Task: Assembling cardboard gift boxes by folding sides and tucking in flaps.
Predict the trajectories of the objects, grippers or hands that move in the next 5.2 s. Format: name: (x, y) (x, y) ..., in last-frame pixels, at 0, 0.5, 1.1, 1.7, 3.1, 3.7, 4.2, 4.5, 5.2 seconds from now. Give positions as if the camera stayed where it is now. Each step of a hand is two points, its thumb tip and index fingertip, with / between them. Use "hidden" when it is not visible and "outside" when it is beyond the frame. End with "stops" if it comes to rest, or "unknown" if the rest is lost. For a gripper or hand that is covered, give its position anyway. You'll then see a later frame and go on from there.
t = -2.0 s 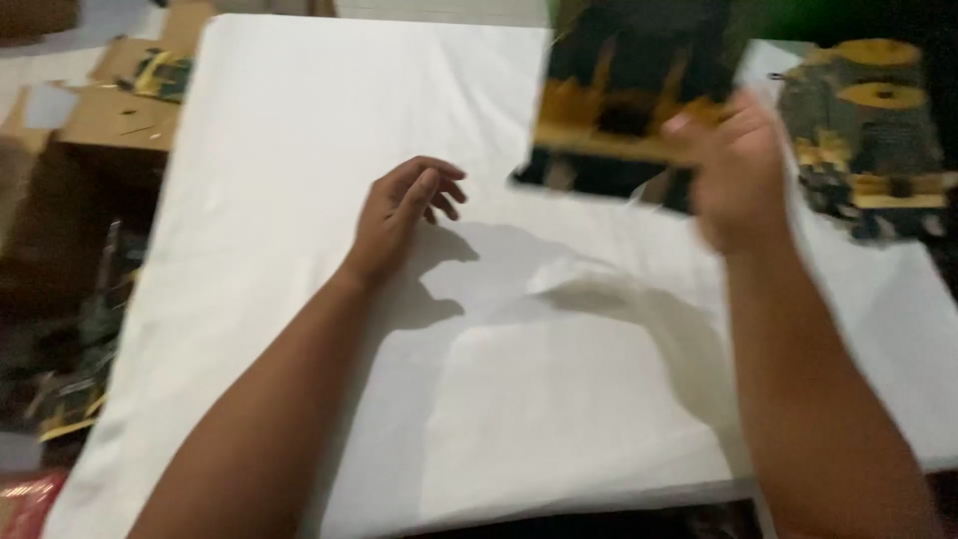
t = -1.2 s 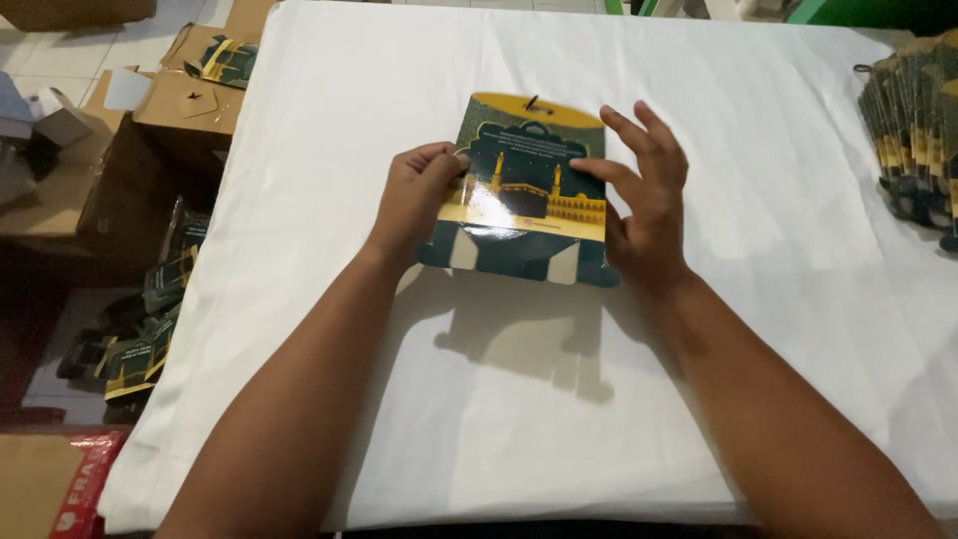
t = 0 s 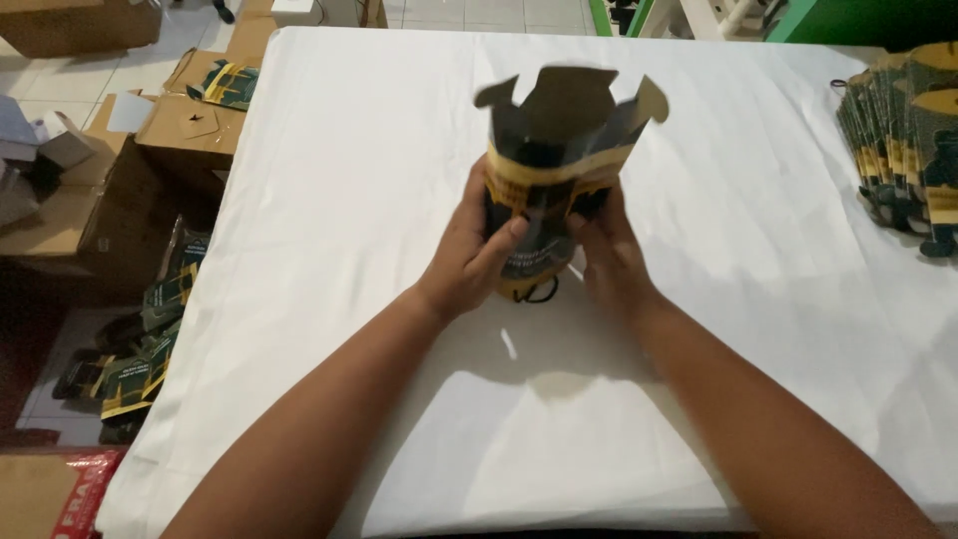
green and gold cardboard gift box: (554, 183) (559, 194) (571, 189) (580, 206) (587, 196) (587, 198) (583, 202) (547, 206) (575, 197)
black handle cord: (534, 290) (531, 301) (538, 296) (537, 299) (524, 309) (526, 309) (525, 300) (524, 293) (554, 285)
left hand: (519, 218)/(509, 141) (536, 260)/(530, 138) (564, 258)/(492, 143) (537, 224)/(549, 208) (562, 253)/(570, 219) (554, 269)/(565, 238) (550, 272)/(558, 244) (508, 217)/(458, 118) (586, 297)/(597, 272)
right hand: (568, 215)/(588, 156) (546, 245)/(529, 170) (606, 211)/(629, 150) (595, 227)/(575, 204) (597, 261)/(602, 227) (588, 247)/(577, 246) (594, 261)/(611, 244) (575, 255)/(635, 219) (601, 272)/(592, 248)

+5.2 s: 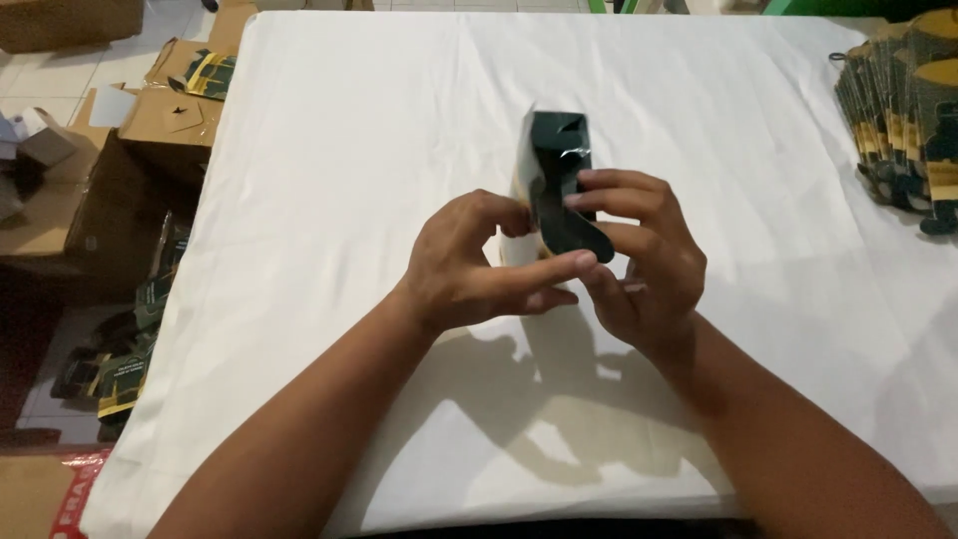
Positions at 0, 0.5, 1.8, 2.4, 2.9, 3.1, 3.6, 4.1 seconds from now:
green and gold cardboard gift box: (557, 180) (554, 179) (562, 194) (562, 192) (564, 197) (564, 198) (556, 204) (546, 196)
black handle cord: (537, 273) (560, 266) hidden hidden hidden hidden hidden hidden
left hand: (573, 285)/(581, 258) (544, 258)/(548, 234) (530, 222)/(512, 212) (529, 219)/(512, 227) (532, 227)/(518, 230) (536, 230)/(517, 226) (519, 212)/(544, 181) (553, 234)/(551, 178)
right hand: (584, 258)/(576, 233) (569, 239)/(558, 229) (571, 206)/(572, 197) (578, 210)/(583, 227) (569, 225)/(558, 218) (569, 223)/(572, 236) (591, 224)/(547, 191) (581, 196)/(587, 187)

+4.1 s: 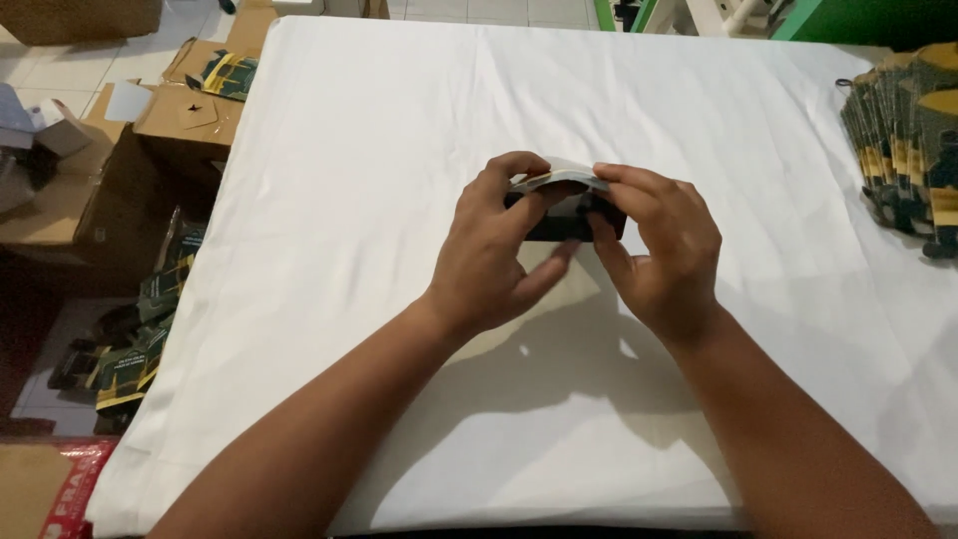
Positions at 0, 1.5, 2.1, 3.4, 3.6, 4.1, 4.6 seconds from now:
green and gold cardboard gift box: (564, 204) (546, 198) (558, 178) (573, 204) (584, 200) (598, 232) (567, 203)
black handle cord: hidden hidden (522, 218) (528, 200) (525, 195) (519, 185) hidden
left hand: (570, 241)/(570, 187) (558, 213)/(543, 201) (526, 209)/(498, 126) (554, 224)/(543, 132) (563, 230)/(571, 147) (585, 308)/(608, 191) (575, 274)/(549, 143)
right hand: (599, 205)/(606, 197) (586, 222)/(583, 198) (601, 212)/(663, 141) (550, 294)/(578, 225) (583, 248)/(644, 137) (653, 210)/(642, 186) (601, 238)/(600, 175)

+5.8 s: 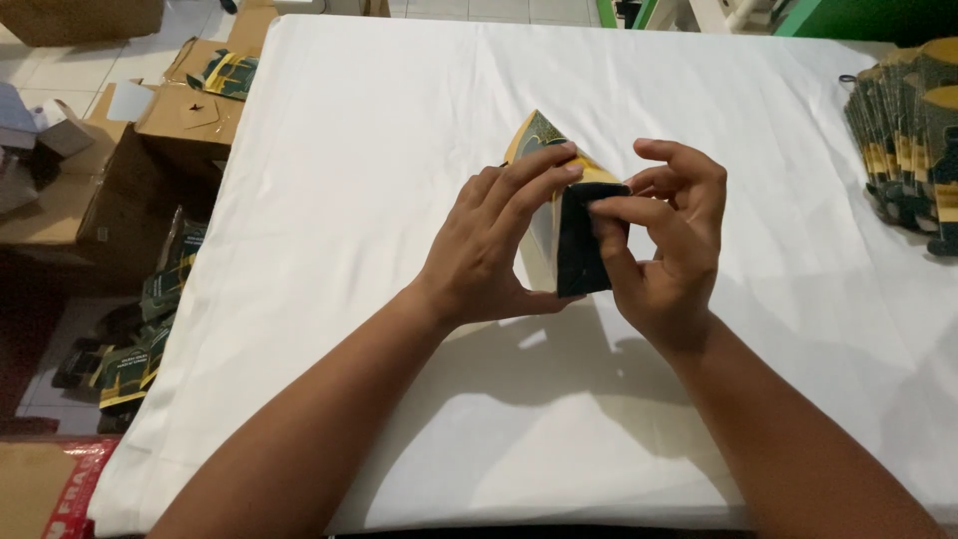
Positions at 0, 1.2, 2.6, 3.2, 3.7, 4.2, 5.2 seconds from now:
green and gold cardboard gift box: (576, 217) (567, 185) (614, 137) (555, 197) (552, 208) (557, 207) (542, 226)
black handle cord: hidden hidden (676, 106) (560, 223) (570, 225) (623, 108) hidden
left hand: (583, 293)/(572, 172) (538, 206)/(531, 178) (572, 236)/(522, 157) (548, 260)/(509, 153) (550, 265)/(512, 167) (548, 264)/(512, 165) (535, 222)/(534, 188)
right hand: (610, 207)/(598, 210) (603, 212)/(621, 189) (622, 181)/(650, 141) (594, 243)/(630, 121) (599, 195)/(600, 195) (589, 113)/(598, 108) (594, 217)/(587, 190)

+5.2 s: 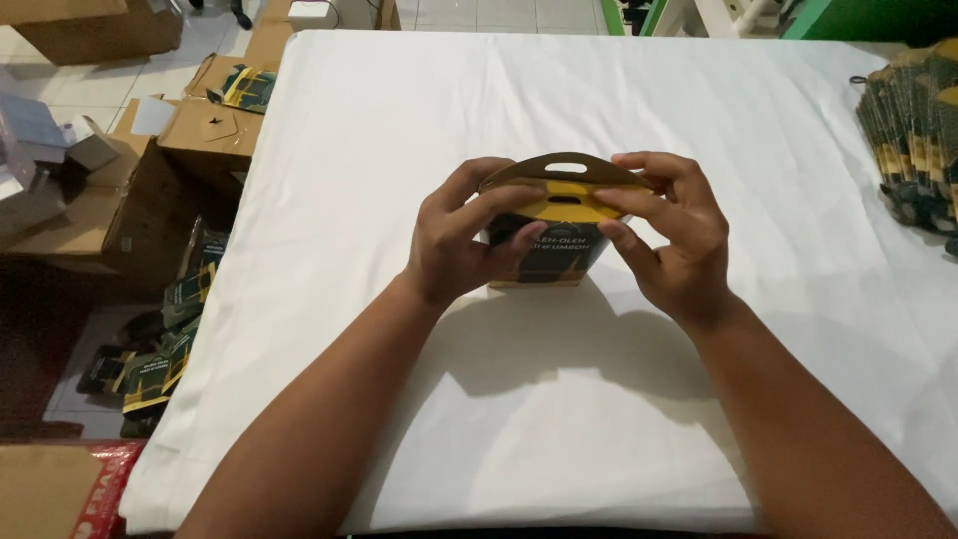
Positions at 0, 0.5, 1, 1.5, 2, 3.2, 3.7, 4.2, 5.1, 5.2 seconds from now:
green and gold cardboard gift box: (554, 228) (557, 228) (568, 200) (548, 221) (559, 223) (578, 231) (571, 225) (556, 229) stops
left hand: (547, 224)/(546, 191) (537, 219)/(522, 194) (554, 248)/(553, 156) (545, 217)/(544, 177) (551, 224)/(555, 181) (547, 206)/(562, 212) (578, 250)/(567, 195) (580, 255)/(572, 212) stops
right hand: (605, 219)/(598, 192) (603, 228)/(617, 192) (557, 284)/(608, 166) (583, 233)/(590, 197) (586, 241)/(575, 197) (615, 202)/(586, 211) (638, 187)/(588, 185) (582, 227)/(579, 222) (587, 228)/(579, 219) (589, 229)/(579, 211)

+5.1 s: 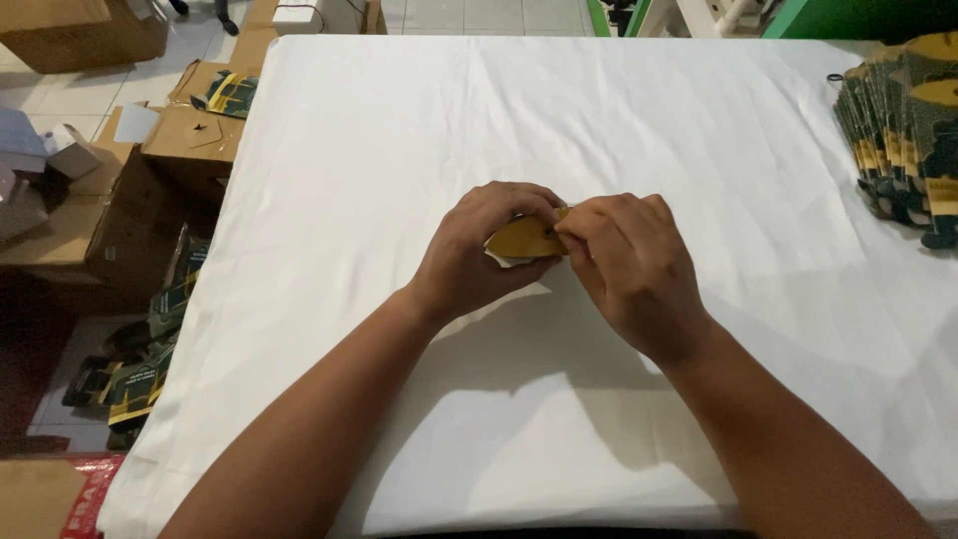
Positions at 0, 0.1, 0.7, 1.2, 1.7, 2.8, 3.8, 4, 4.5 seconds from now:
green and gold cardboard gift box: (531, 237) (533, 236) (553, 223) (535, 183) (569, 166) (550, 177) (135, 355) hidden hidden
black handle cord: (552, 231) (557, 229) (580, 235) (544, 153) (529, 140) hidden hidden hidden hidden
left hand: (557, 257)/(556, 215) (556, 257)/(554, 215) (537, 253)/(564, 204) (518, 202)/(485, 127) (545, 214)/(512, 144) (534, 232)/(493, 151) (41, 293)/(11, 289) (249, 173)/(212, 134) (548, 252)/(545, 203)
right hand: (566, 228)/(558, 219) (569, 229)/(558, 212) (577, 241)/(620, 262) (628, 217)/(676, 126) (574, 213)/(598, 151) (594, 200)/(577, 193) (582, 307)/(550, 252) (575, 313)/(557, 241) (821, 168)/(825, 168)

